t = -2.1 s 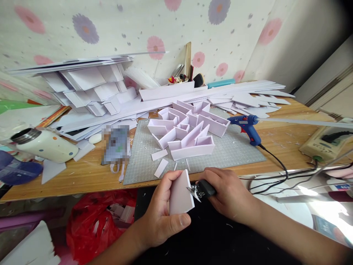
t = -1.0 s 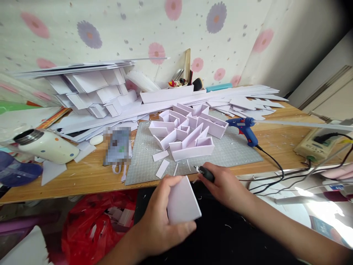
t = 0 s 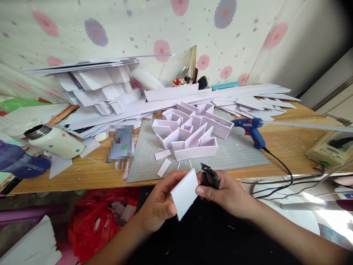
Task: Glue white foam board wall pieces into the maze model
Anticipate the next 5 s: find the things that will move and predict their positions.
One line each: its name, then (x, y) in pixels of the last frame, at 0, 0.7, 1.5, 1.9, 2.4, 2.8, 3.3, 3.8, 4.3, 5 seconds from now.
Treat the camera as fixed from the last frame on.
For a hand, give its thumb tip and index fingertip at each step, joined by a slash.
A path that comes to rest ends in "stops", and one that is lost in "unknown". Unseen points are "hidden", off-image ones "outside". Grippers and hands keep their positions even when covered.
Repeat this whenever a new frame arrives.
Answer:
small square white foam board piece: (185, 194) (171, 178) (191, 185) (184, 189) (183, 189) (184, 191) (183, 198) (185, 203) (183, 197) (183, 198)
black utility knife: (210, 178) (214, 179) (215, 170) (217, 191) (212, 199) (211, 198) (209, 192) (208, 186) (210, 194) (206, 182)
left hand: (173, 209)/(190, 175) (153, 181)/(172, 161) (189, 197)/(188, 168) (197, 205)/(183, 175) (197, 205)/(182, 179) (197, 210)/(182, 182) (198, 218)/(181, 185) (198, 224)/(182, 189) (197, 217)/(182, 186) (197, 220)/(182, 188)
right hand: (195, 189)/(201, 196) (198, 190)/(199, 193) (197, 179)/(208, 188) (208, 193)/(212, 197) (208, 196)/(207, 199) (205, 192)/(207, 197) (204, 188)/(207, 194) (207, 188)/(207, 190) (208, 194)/(206, 197) (203, 183)/(204, 186)

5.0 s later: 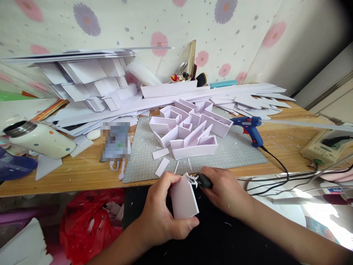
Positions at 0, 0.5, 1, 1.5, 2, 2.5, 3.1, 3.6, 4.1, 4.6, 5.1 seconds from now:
small square white foam board piece: (184, 199) (180, 184) (185, 192) (188, 199) (181, 196) (194, 200) (171, 174) (181, 181) (183, 182) (182, 184) (184, 188)
black utility knife: (205, 181) (206, 183) (207, 184) (206, 180) (211, 176) (205, 170) (214, 171) (209, 171) (211, 177) (208, 187) (207, 187)
left hand: (198, 222)/(182, 188) (191, 198)/(180, 177) (197, 210)/(185, 182) (204, 222)/(189, 189) (190, 209)/(179, 182) (197, 217)/(196, 166) (180, 180)/(168, 157) (169, 176)/(177, 180) (187, 204)/(182, 171) (191, 206)/(174, 183) (193, 213)/(174, 188)
right hand: (203, 183)/(203, 185) (204, 186)/(206, 189) (206, 186)/(206, 188) (204, 181)/(204, 184) (201, 176)/(207, 184) (206, 175)/(207, 170) (211, 179)/(198, 164) (195, 179)/(199, 181) (198, 186)/(203, 185) (208, 186)/(206, 188) (204, 183)/(203, 187)

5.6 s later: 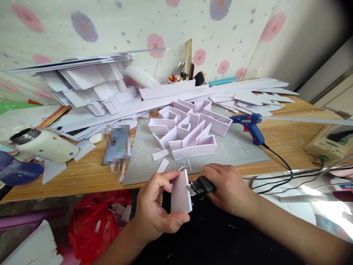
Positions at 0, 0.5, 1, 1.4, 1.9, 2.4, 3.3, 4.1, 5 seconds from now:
small square white foam board piece: (181, 194) (182, 201) (184, 202) (183, 197) (161, 182) (162, 175) (168, 156) (171, 156) (161, 168)
black utility knife: (205, 185) (207, 181) (207, 185) (209, 169) (209, 165) (215, 162) (216, 163) stops
left hand: (190, 220)/(170, 194) (192, 235)/(170, 201) (192, 238)/(171, 203) (191, 217)/(176, 191) (148, 170)/(170, 166) (152, 164)/(166, 158) (171, 163)/(166, 145) (173, 164)/(168, 145) (156, 169)/(156, 152)
right hand: (202, 182)/(203, 185) (207, 181)/(203, 182) (205, 182)/(202, 184) (212, 170)/(213, 170) (207, 169)/(207, 162) (212, 166)/(208, 156) (214, 166)/(209, 155) (213, 165)/(209, 155) (214, 170)/(206, 153)

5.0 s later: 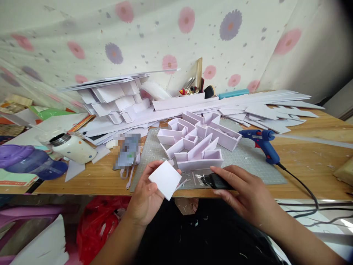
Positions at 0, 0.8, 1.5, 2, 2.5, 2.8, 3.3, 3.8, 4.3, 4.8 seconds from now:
small square white foam board piece: (165, 180) (177, 167) stops
black utility knife: (222, 182) (224, 182) (215, 193) (210, 190) (206, 189) (205, 188) (204, 189) (207, 197) (210, 186) (206, 184)
left hand: (160, 181)/(162, 163) (179, 174)/(173, 155) (183, 176)/(173, 154) (183, 176)/(174, 154) (183, 175)/(175, 153) (183, 175)/(175, 154) (183, 176)/(175, 154) (183, 176)/(176, 155) (184, 175)/(175, 154) (182, 175)/(173, 154)
right hand: (219, 188)/(211, 169) (221, 187)/(213, 171) (200, 171)/(196, 159) (196, 178)/(189, 161) (191, 174)/(185, 157) (189, 173)/(182, 154) (190, 176)/(175, 166) (194, 188)/(176, 173) (201, 179)/(188, 160) (195, 174)/(180, 162)

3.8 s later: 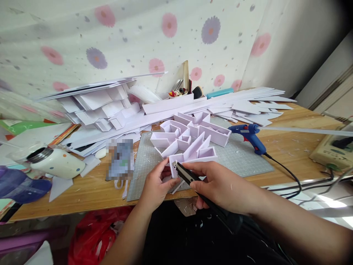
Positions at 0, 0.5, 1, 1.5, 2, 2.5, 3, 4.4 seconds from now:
small square white foam board piece: (173, 168) (173, 168) (173, 167) (173, 167) (174, 167) (174, 167) (174, 167) (186, 189)
black utility knife: (205, 194) (207, 183) (203, 182) (203, 181) (203, 182) (206, 190) (210, 198) (205, 173)
left hand: (181, 177)/(171, 157) (181, 176)/(170, 157) (179, 177)/(168, 157) (177, 177)/(170, 158) (179, 176)/(171, 161) (179, 177)/(172, 160) (179, 176)/(172, 161) (184, 183)/(180, 175)
right hand: (192, 187)/(174, 175) (198, 178)/(184, 161) (192, 174)/(176, 164) (190, 173)/(174, 164) (192, 174)/(174, 164) (195, 182)/(180, 178) (199, 190)/(186, 189) (191, 186)/(198, 186)

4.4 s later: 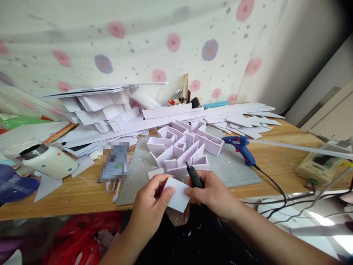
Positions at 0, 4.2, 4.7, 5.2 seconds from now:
small square white foam board piece: (177, 194) (194, 217) (191, 212) (176, 192)
black utility knife: (196, 180) (206, 181) stops
left hand: (175, 189)/(173, 181) (198, 217)/(188, 215) (195, 216)/(183, 214) (169, 181)/(175, 184)

